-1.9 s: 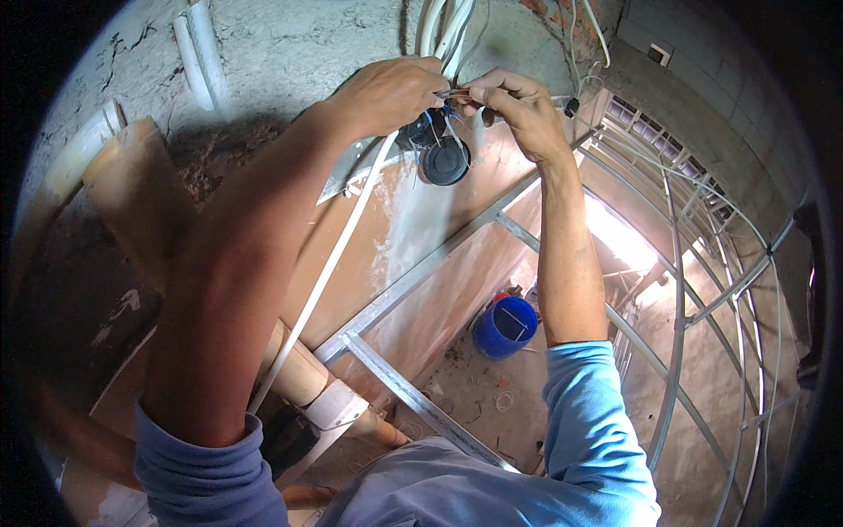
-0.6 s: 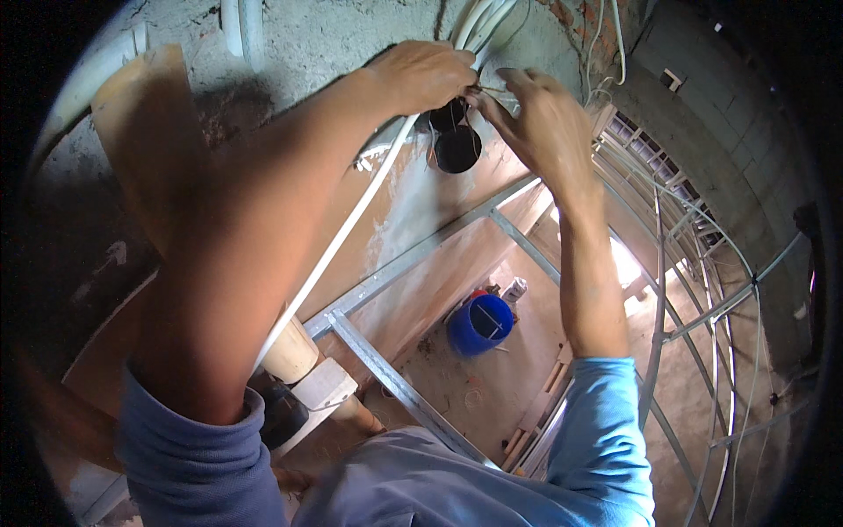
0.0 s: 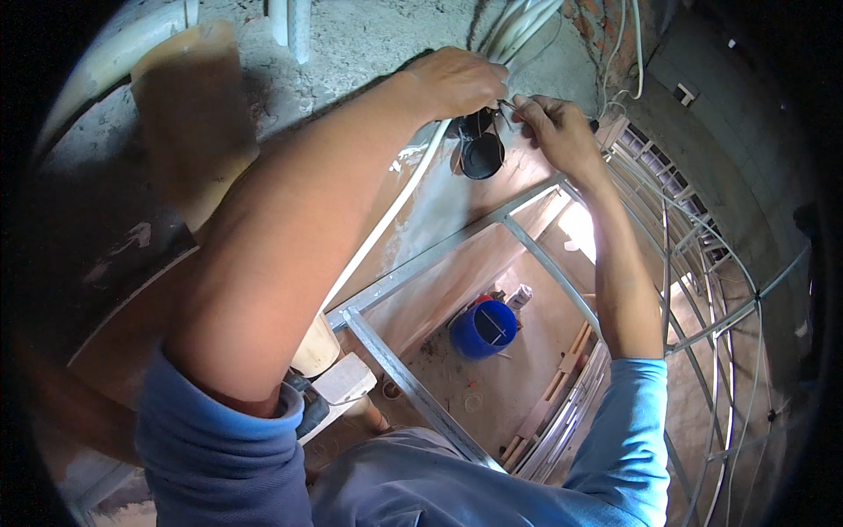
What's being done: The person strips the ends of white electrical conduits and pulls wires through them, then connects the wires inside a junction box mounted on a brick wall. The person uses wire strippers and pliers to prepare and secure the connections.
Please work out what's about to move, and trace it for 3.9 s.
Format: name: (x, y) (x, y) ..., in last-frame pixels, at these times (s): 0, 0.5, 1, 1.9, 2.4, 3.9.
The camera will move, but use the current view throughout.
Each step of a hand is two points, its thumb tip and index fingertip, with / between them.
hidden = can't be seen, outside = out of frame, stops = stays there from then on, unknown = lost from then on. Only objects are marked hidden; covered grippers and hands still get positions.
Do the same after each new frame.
red and grey pliers: hidden hidden (243, 384) hidden hidden (447, 433)
left hand: (492, 100)/(487, 94) (494, 93)/(482, 85) (485, 94)/(486, 86) (474, 95)/(470, 84) (472, 99)/(469, 92) (474, 96)/(477, 89)
right hand: (518, 107)/(512, 109) (518, 101)/(509, 98) (330, 405)/(329, 383) (189, 424)/(159, 402) (205, 423)/(172, 401) (436, 446)/(408, 379)

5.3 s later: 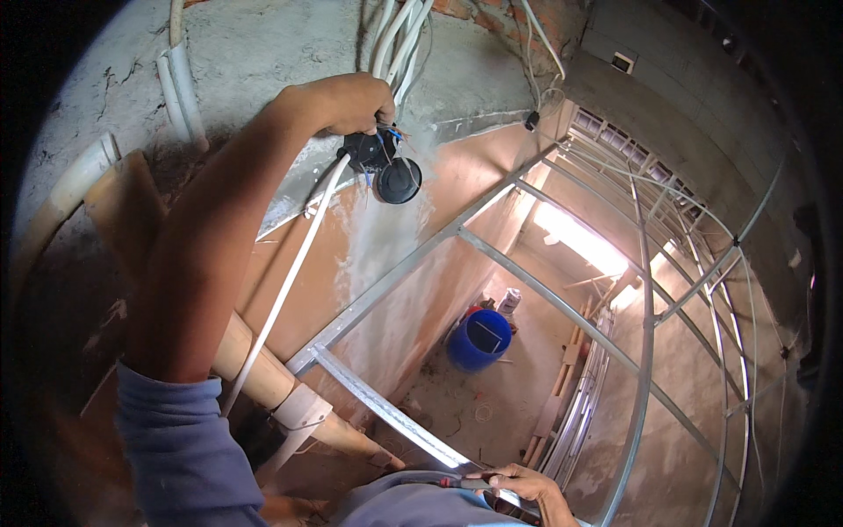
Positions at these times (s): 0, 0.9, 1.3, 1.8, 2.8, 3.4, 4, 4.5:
red and grey pliers: (477, 486) (456, 354) (485, 302) (496, 173) (451, 163) (436, 192) (475, 159) (464, 164)
bunch of stripped electrical wires: (386, 129) (382, 131) (393, 144) (384, 124) (392, 131) (388, 135) (404, 138) (400, 140)
left hand: (368, 133)/(380, 124) (368, 131)/(379, 119) outside (368, 123)/(395, 126) (373, 122)/(390, 124) (371, 127)/(385, 129) (393, 123)/(395, 125) (394, 121)/(397, 123)
right hand: (488, 481)/(471, 478) (510, 389)/(463, 373) (481, 314)/(466, 289) (512, 207)/(513, 189) (478, 196)/(481, 177) (446, 207)/(426, 224) (513, 185)/(505, 151) (499, 194)/(499, 151)

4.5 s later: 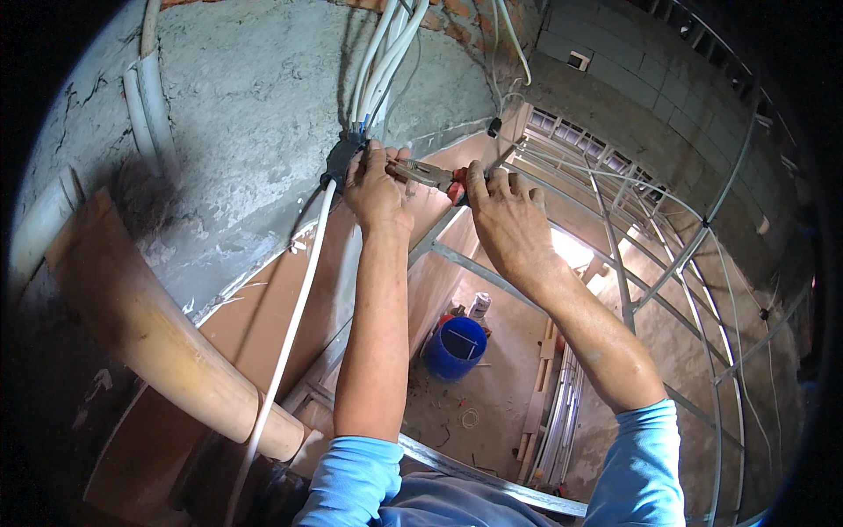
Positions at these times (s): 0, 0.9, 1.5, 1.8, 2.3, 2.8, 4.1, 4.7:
red and grey pliers: (450, 183) (453, 206) (476, 185) (462, 181) (461, 182) (456, 188) stops
right hand: (487, 211)/(486, 167) (468, 237)/(464, 242) (500, 214)/(496, 177) (497, 205)/(492, 165) (493, 199)/(497, 177) (479, 208)/(489, 187) (479, 215)/(481, 177) (476, 211)/(487, 189)

